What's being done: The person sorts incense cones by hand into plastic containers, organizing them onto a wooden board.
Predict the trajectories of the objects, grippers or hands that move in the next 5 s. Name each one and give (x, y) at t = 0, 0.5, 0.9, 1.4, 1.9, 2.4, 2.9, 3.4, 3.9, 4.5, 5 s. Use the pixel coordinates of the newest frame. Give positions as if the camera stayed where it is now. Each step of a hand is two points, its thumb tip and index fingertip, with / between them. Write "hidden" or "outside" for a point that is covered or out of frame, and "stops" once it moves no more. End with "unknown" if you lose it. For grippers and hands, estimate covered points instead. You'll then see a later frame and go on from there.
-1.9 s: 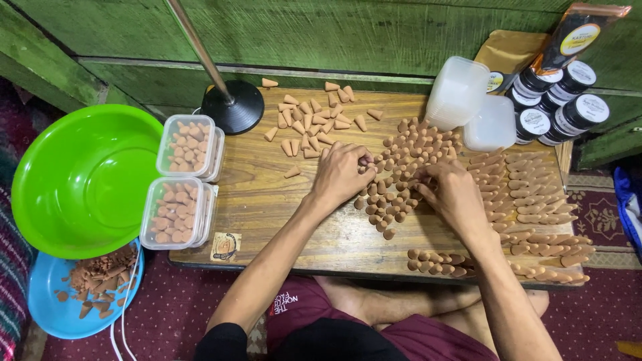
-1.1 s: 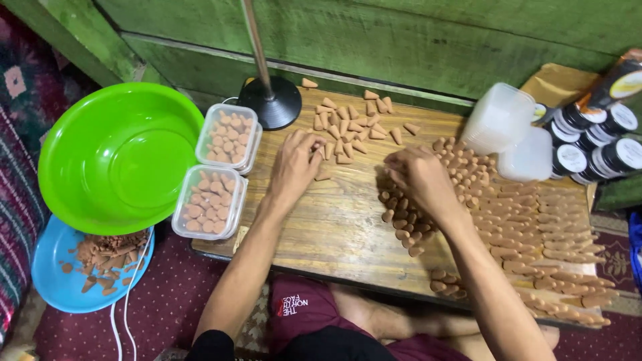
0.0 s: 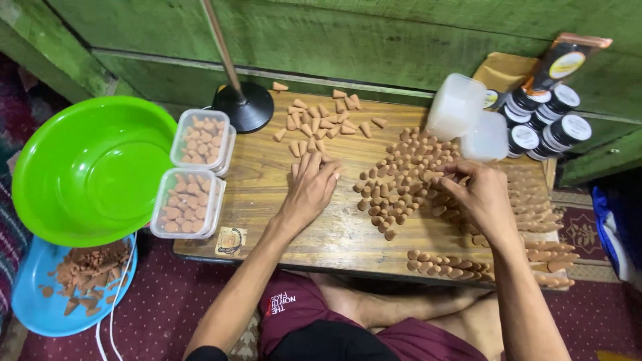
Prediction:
brown incense cone: (336, 173) (352, 192) (350, 191) hidden hidden hidden hidden hidden hidden hidden hidden
brown incense cone: (365, 129) (365, 129) (365, 129) (365, 129) (365, 129) (365, 129) (365, 129) (365, 129) (360, 132) (389, 168) (394, 177)
brown incense cone: hidden hidden hidden hidden (332, 144) (412, 183) (401, 194) hidden hidden hidden hidden
left hand: (336, 174)/(339, 166) (353, 204)/(353, 195) (345, 200)/(348, 187) (295, 178)/(293, 169) (298, 170)/(295, 161) (346, 187)/(350, 179) (351, 191)/(356, 181) (298, 153)/(294, 139) (301, 151)/(298, 137) (316, 175)/(315, 158) (350, 178)/(355, 166)
right hand: (440, 185)/(438, 173) (431, 186)/(432, 180) (425, 190)/(428, 185) (357, 160)/(357, 154) (337, 155)/(341, 148) (414, 194)/(415, 185) (406, 199)/(408, 196) (370, 153)/(372, 145) (355, 136)/(358, 131) (392, 173)/(393, 164) (400, 182)/(402, 178)

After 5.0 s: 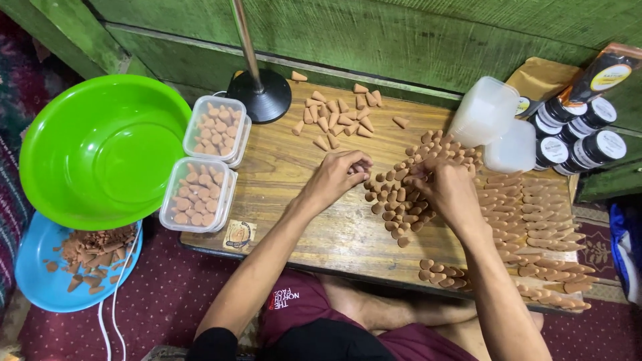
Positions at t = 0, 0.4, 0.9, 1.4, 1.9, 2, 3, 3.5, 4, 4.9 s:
brown incense cone: (400, 121) (400, 121) (400, 121) (400, 121) (400, 121) (400, 121) (400, 121) (400, 121) (394, 88) (388, 101)
left hand: (363, 177)/(369, 165) (367, 177)/(377, 168) (328, 143)/(332, 134) (325, 135)/(321, 127) (335, 146)/(331, 136) (337, 145)/(332, 136) (374, 166)/(377, 160) (375, 165)/(378, 160) (340, 123)/(343, 121) (304, 72)/(303, 70)
right hand: (416, 185)/(418, 181) (413, 187)/(418, 183) (412, 142)/(417, 143) (380, 127)/(373, 119) (367, 131)/(368, 127) (373, 134)/(375, 129) (396, 153)/(397, 147) (398, 161)/(400, 157) (397, 108)/(403, 90) (395, 114)/(397, 111)

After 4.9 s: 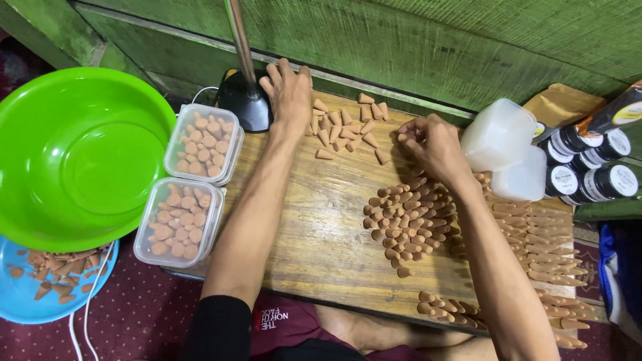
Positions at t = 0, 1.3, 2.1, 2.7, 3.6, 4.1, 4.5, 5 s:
brown incense cone: hidden hidden hidden (390, 135) (399, 156) (426, 209) (427, 211) (465, 278)
left hand: (303, 83)/(303, 80) (391, 186)/(396, 178) (368, 103)/(364, 102) (366, 103)/(367, 97) (361, 211)/(363, 204) (366, 208)/(373, 194) (399, 221)/(401, 209) (372, 273)/(369, 267)
right hand: (404, 140)/(405, 136) (428, 160)/(420, 155) (381, 130)/(379, 119) (392, 143)/(389, 134) (408, 167)/(403, 153) (433, 220)/(431, 196) (419, 230)/(421, 199) (469, 289)/(469, 270)

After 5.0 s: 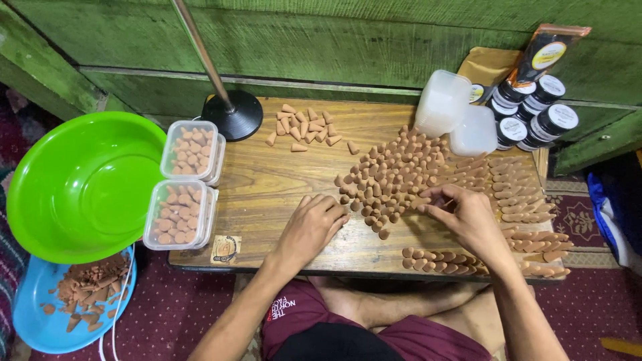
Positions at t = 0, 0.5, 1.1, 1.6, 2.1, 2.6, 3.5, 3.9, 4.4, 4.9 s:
brown incense cone: (352, 147) (352, 147) (352, 147) (352, 147) (352, 147) (352, 137) (453, 155) (451, 162) hidden hidden
brown incense cone: (298, 147) (298, 147) (298, 147) (298, 147) (298, 147) (314, 152) (347, 162) hidden hidden hidden
brown incense cone: (419, 206) (406, 193) (404, 192) hidden hidden hidden hidden hidden hidden hidden
left hand: (345, 220)/(343, 217) (350, 215)/(350, 207) (355, 212)/(354, 207) (352, 213)/(353, 204) (302, 167)/(302, 163) (309, 137)/(315, 126) (345, 159)/(352, 154) (331, 143)/(336, 140) (309, 128)/(313, 122) (315, 135)/(312, 126)
right hand: (424, 213)/(422, 199) (410, 198)/(407, 189) (406, 196)/(409, 192) (411, 196)/(409, 185) (384, 163)/(382, 155) (356, 142)/(348, 133) (463, 152)/(463, 150) (458, 161)/(457, 159) (399, 141)/(399, 139) (342, 139)/(340, 131)

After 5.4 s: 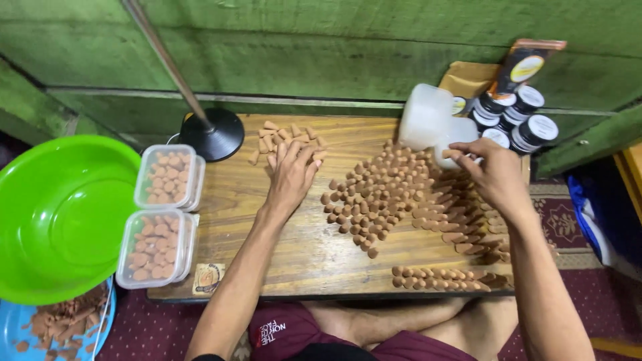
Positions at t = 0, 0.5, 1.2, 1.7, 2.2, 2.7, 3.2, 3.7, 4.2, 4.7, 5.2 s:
left hand: (320, 160)/(319, 149) (337, 179)/(342, 169) (326, 178)/(328, 171) (319, 188)/(325, 184) (281, 149)/(285, 142) (276, 148)/(279, 136) (283, 138)/(284, 131) (305, 146)/(301, 139) (249, 135)/(258, 127) (279, 148)/(272, 131) (288, 138)/(285, 130)
right hand: (458, 158)/(455, 149) (372, 158)/(367, 153) (350, 173)/(349, 170) (347, 167)/(347, 169) (335, 154)/(334, 150) (332, 141)/(327, 136) (336, 147)/(333, 136) (321, 153)/(315, 141) (304, 194)/(298, 181) (315, 202)/(314, 194) (446, 227)/(445, 213)

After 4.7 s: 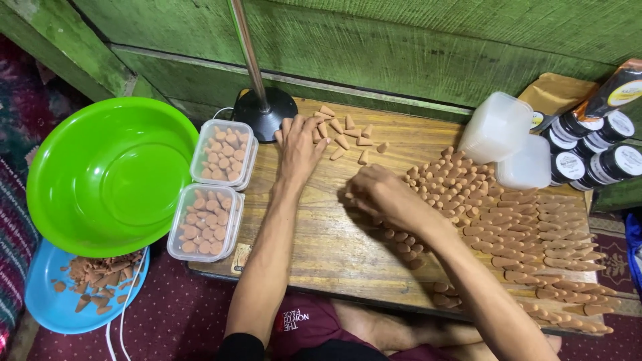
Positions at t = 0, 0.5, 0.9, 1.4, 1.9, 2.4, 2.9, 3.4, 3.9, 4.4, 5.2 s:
brown incense cone: hidden (498, 243) (563, 300) (594, 339) hidden hidden hidden hidden hidden hidden hidden
brown incense cone: hidden (345, 133) (454, 237) (486, 285) (466, 283) (461, 284) (456, 280) hidden hidden hidden hidden
left hand: (327, 142)/(322, 124) (344, 134)/(343, 126) (448, 241)/(453, 229) (484, 287)/(488, 278) (463, 284)/(463, 282) (458, 286)/(458, 284) (451, 281)/(453, 277) (440, 254)/(444, 251) (325, 135)/(329, 124) (323, 127)/(328, 115) (328, 132)/(333, 121)
right hand: (358, 203)/(358, 195) (512, 258)/(514, 242) (576, 315)/(575, 294) (603, 353)/(614, 339) (508, 298)/(508, 290) (483, 298)/(480, 291) (482, 295)/(479, 291) (488, 290)/(481, 279) (420, 194)/(417, 188) (362, 138)/(362, 130) (380, 139)/(379, 130)

